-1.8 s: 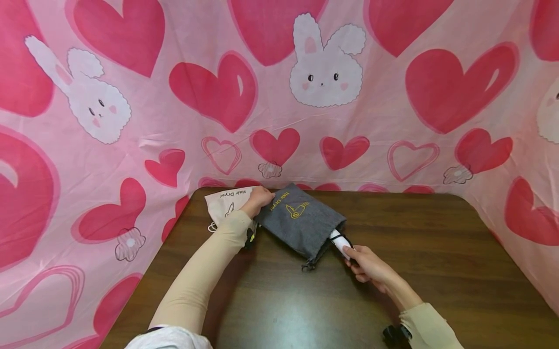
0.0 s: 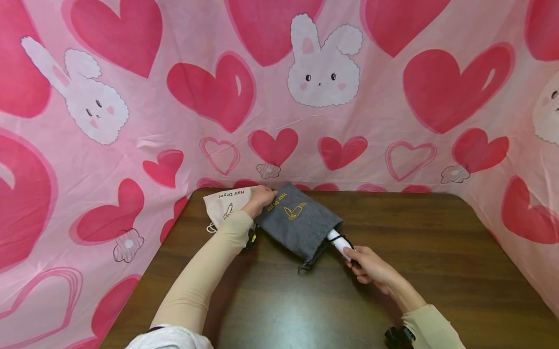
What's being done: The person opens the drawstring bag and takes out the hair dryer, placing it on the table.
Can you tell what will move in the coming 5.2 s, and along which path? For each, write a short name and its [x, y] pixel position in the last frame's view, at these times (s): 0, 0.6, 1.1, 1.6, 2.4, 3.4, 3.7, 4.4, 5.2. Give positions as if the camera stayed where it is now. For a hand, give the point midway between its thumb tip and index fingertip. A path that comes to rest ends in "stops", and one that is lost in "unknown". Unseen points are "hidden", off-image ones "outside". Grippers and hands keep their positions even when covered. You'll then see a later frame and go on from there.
gray drawstring bag: [299, 221] [296, 219] [297, 218] [294, 216] [293, 214] [294, 212] [294, 211] stops
white hair dryer with black cord: [334, 236] [335, 233] [335, 233] [333, 228] [333, 224] [334, 221] [334, 220] [334, 219] [338, 215]
left hand: [273, 196] [268, 193] [268, 193] [265, 193] [262, 192] [264, 193] [264, 192] [260, 191] [258, 192]
right hand: [346, 257] [347, 256] [348, 256] [350, 256] [353, 255] [352, 251] [352, 250] [354, 250] [359, 249]

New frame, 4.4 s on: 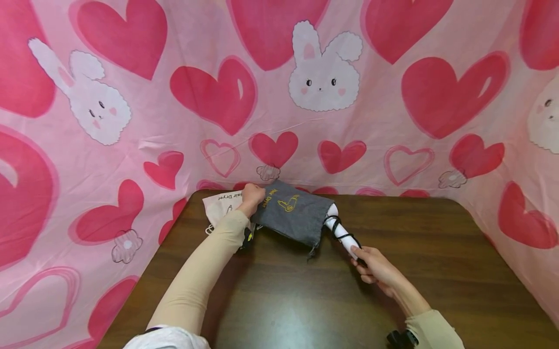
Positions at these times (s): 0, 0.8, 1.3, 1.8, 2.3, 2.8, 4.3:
white hair dryer with black cord: [333, 222] [337, 218] [339, 216] [344, 213] [350, 212] [355, 210] [370, 207]
right hand: [353, 253] [357, 252] [359, 250] [361, 248] [365, 246] [370, 244] [385, 241]

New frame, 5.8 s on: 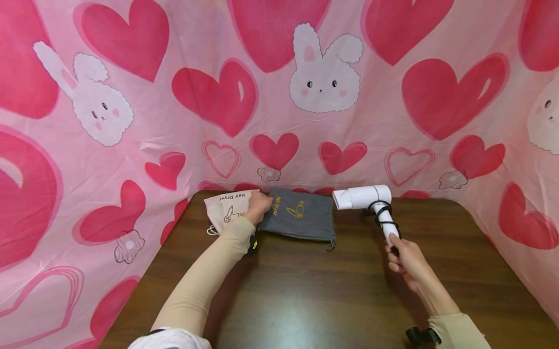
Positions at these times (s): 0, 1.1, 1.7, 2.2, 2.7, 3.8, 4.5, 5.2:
gray drawstring bag: [299, 214] [305, 217] [309, 217] [309, 217] [310, 217] [311, 218] stops
white hair dryer with black cord: [377, 207] [381, 206] [384, 207] [385, 208] [386, 209] [389, 214] stops
left hand: [269, 202] [277, 204] [277, 206] [278, 206] [280, 206] [300, 221] [306, 226] [306, 227]
right hand: [392, 240] [395, 240] [398, 240] [399, 240] [400, 242] [402, 247] [401, 250] [400, 254]

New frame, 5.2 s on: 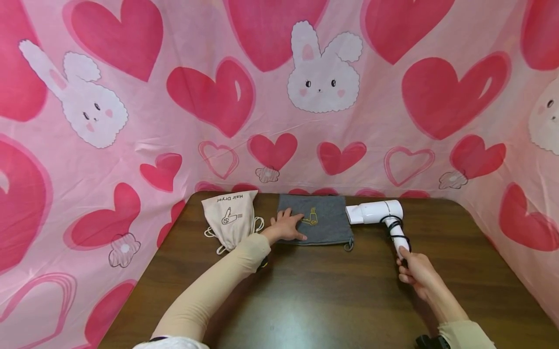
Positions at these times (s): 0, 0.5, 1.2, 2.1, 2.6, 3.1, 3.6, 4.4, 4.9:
left hand: [305, 228] [305, 228] [305, 227] [307, 227] [310, 228] [310, 226] [319, 241] [279, 276] [256, 267]
right hand: [401, 256] [399, 257] [400, 255] [406, 256] [408, 258] [412, 253] [379, 250] [353, 265] [343, 267]

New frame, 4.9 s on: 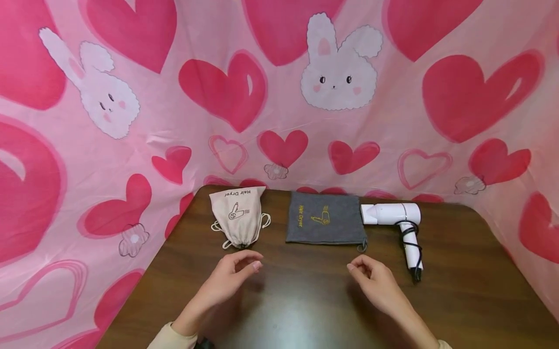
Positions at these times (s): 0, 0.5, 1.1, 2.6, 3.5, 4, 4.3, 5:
left hand: [262, 266] [238, 255] [230, 245] [229, 239] [232, 245] [236, 246] [239, 249] [246, 256]
right hand: [351, 270] [341, 264] [329, 254] [299, 248] [292, 248] [291, 248] [290, 250] [286, 250]

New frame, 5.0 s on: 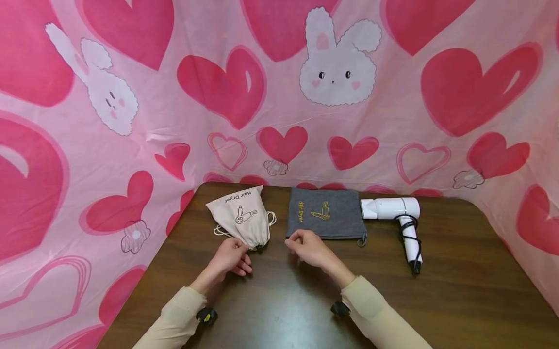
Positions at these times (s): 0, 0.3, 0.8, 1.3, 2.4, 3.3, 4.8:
left hand: [247, 252] [248, 255] [251, 255] [255, 259] [260, 258] stops
right hand: [287, 246] [285, 246] [286, 247] [286, 247] [274, 250] [272, 254] [271, 256]

